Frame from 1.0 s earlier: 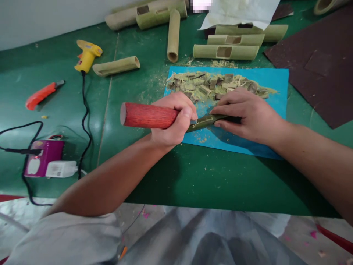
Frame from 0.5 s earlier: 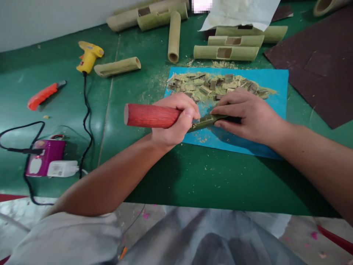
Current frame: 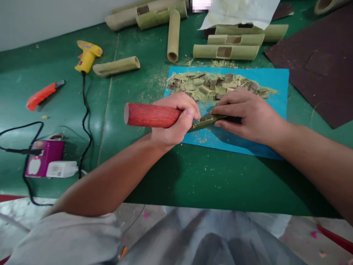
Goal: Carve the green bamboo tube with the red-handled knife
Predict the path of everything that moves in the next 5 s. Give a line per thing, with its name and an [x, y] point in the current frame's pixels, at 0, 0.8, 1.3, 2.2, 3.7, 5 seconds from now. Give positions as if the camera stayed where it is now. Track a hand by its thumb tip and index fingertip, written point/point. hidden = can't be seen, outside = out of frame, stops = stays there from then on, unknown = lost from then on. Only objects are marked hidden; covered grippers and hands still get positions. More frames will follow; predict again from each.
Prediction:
red-handled carving knife: [161, 117] [162, 119] [157, 118] [170, 121] [161, 113] [160, 120]
left hand: [195, 108]/[197, 121] [197, 110]/[197, 122] [191, 107]/[194, 119] [208, 120]/[205, 125] [201, 110]/[199, 119] [200, 115]/[189, 124]

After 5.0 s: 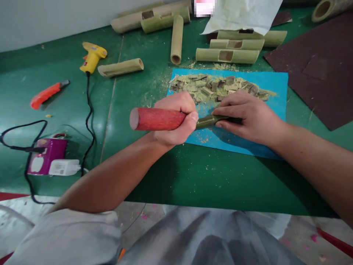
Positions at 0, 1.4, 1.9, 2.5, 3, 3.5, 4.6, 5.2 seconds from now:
red-handled carving knife: [164, 120] [179, 118] [172, 123] [167, 116] [160, 113] [159, 111] [161, 110] [178, 119]
left hand: [203, 116]/[192, 124] [216, 122]/[211, 123] [208, 119]/[198, 128] [205, 114]/[199, 122] [195, 106]/[194, 118] [193, 106]/[192, 118] [196, 105]/[195, 119] [214, 122]/[211, 121]

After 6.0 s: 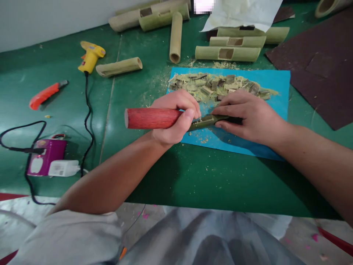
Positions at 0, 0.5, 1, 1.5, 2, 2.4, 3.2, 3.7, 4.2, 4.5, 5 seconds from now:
red-handled carving knife: [161, 119] [160, 117] [177, 102] [189, 87] [169, 82] [184, 91] [189, 83] [191, 71] [191, 77] [177, 84] [177, 79]
dark green bamboo tube: [212, 120] [213, 122] [213, 124] [209, 123] [208, 122] [208, 124] [206, 124] [205, 120] stops
left hand: [196, 109]/[197, 121] [192, 104]/[193, 116] [213, 95]/[199, 113] [219, 80]/[198, 105] [202, 73]/[190, 104] [218, 82]/[200, 107] [215, 81]/[200, 84] [206, 63]/[202, 82] [205, 67]/[204, 95] [170, 64]/[193, 90] [177, 59]/[187, 79]
right hand: [216, 122]/[208, 119] [217, 124]/[211, 119] [215, 128]/[216, 127] [213, 127]/[216, 127] [213, 128]/[215, 128] [215, 130]/[216, 129] [213, 130]/[214, 128] [211, 126]/[212, 122] [205, 125]/[206, 121] stops

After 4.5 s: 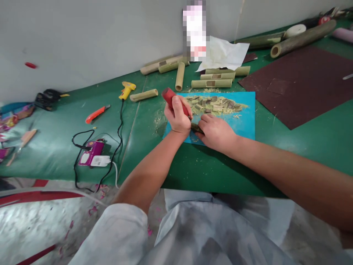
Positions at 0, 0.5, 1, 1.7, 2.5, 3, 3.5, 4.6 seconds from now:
red-handled carving knife: [174, 103] [174, 100] [182, 102] [179, 97] [176, 108] [179, 116] [177, 112] [175, 105]
dark green bamboo tube: [195, 128] [196, 127] [199, 129] [201, 124] [206, 125] [209, 125] [203, 127] [201, 129]
left hand: [170, 94]/[185, 106] [173, 91]/[182, 100] [185, 97]/[193, 108] [179, 90]/[189, 101] [181, 108]/[190, 110] [189, 116]/[190, 115] [189, 110]/[194, 114] [188, 116]/[188, 114]
right hand: [197, 132]/[199, 129] [198, 132]/[200, 129] [198, 132]/[200, 130] [203, 127]/[204, 124] [216, 127]/[207, 123] [204, 128]/[205, 127] stops

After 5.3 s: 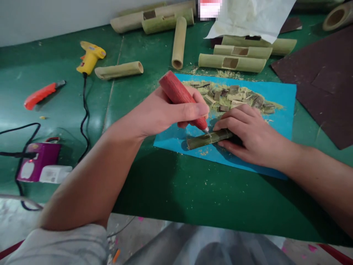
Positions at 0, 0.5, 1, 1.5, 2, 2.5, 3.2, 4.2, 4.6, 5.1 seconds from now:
red-handled carving knife: [184, 102] [189, 103] [210, 104] [177, 120] [183, 109] [206, 104] [189, 104] [192, 123] [188, 122] [180, 130]
dark green bamboo tube: [211, 138] [211, 138] [227, 134] [212, 137] [211, 137] [217, 137] [212, 136] [224, 129] stops
left hand: [226, 111]/[203, 120] [220, 115]/[206, 122] [223, 126]/[210, 127] [203, 138]/[199, 136] [213, 123]/[202, 126] [226, 126]/[211, 125] [214, 140]/[204, 127] [232, 133]/[218, 125] [231, 132]/[215, 122] [231, 138]/[211, 134]
right hand: [218, 141]/[214, 134] [217, 140]/[214, 134] [216, 141]/[217, 137] [217, 141]/[216, 134] [217, 140]/[216, 134] [217, 141]/[217, 136] [217, 139]/[216, 133] [221, 135]/[216, 129] [222, 136]/[221, 130] [222, 135]/[222, 130]

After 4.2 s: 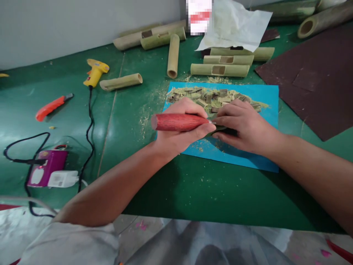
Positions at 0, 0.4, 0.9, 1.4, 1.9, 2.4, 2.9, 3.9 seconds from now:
red-handled carving knife: [184, 123] [181, 122] [173, 128] [182, 128] [185, 129] [186, 128] [183, 130] [176, 129]
left hand: [219, 129]/[208, 123] [217, 128]/[205, 121] [217, 133]/[202, 132] [207, 132]/[212, 125] [214, 132]/[214, 128] [216, 132]/[215, 129] [212, 130]/[210, 127] [201, 123]/[197, 128]
right hand: [214, 133]/[209, 129] [214, 135]/[214, 130] stops

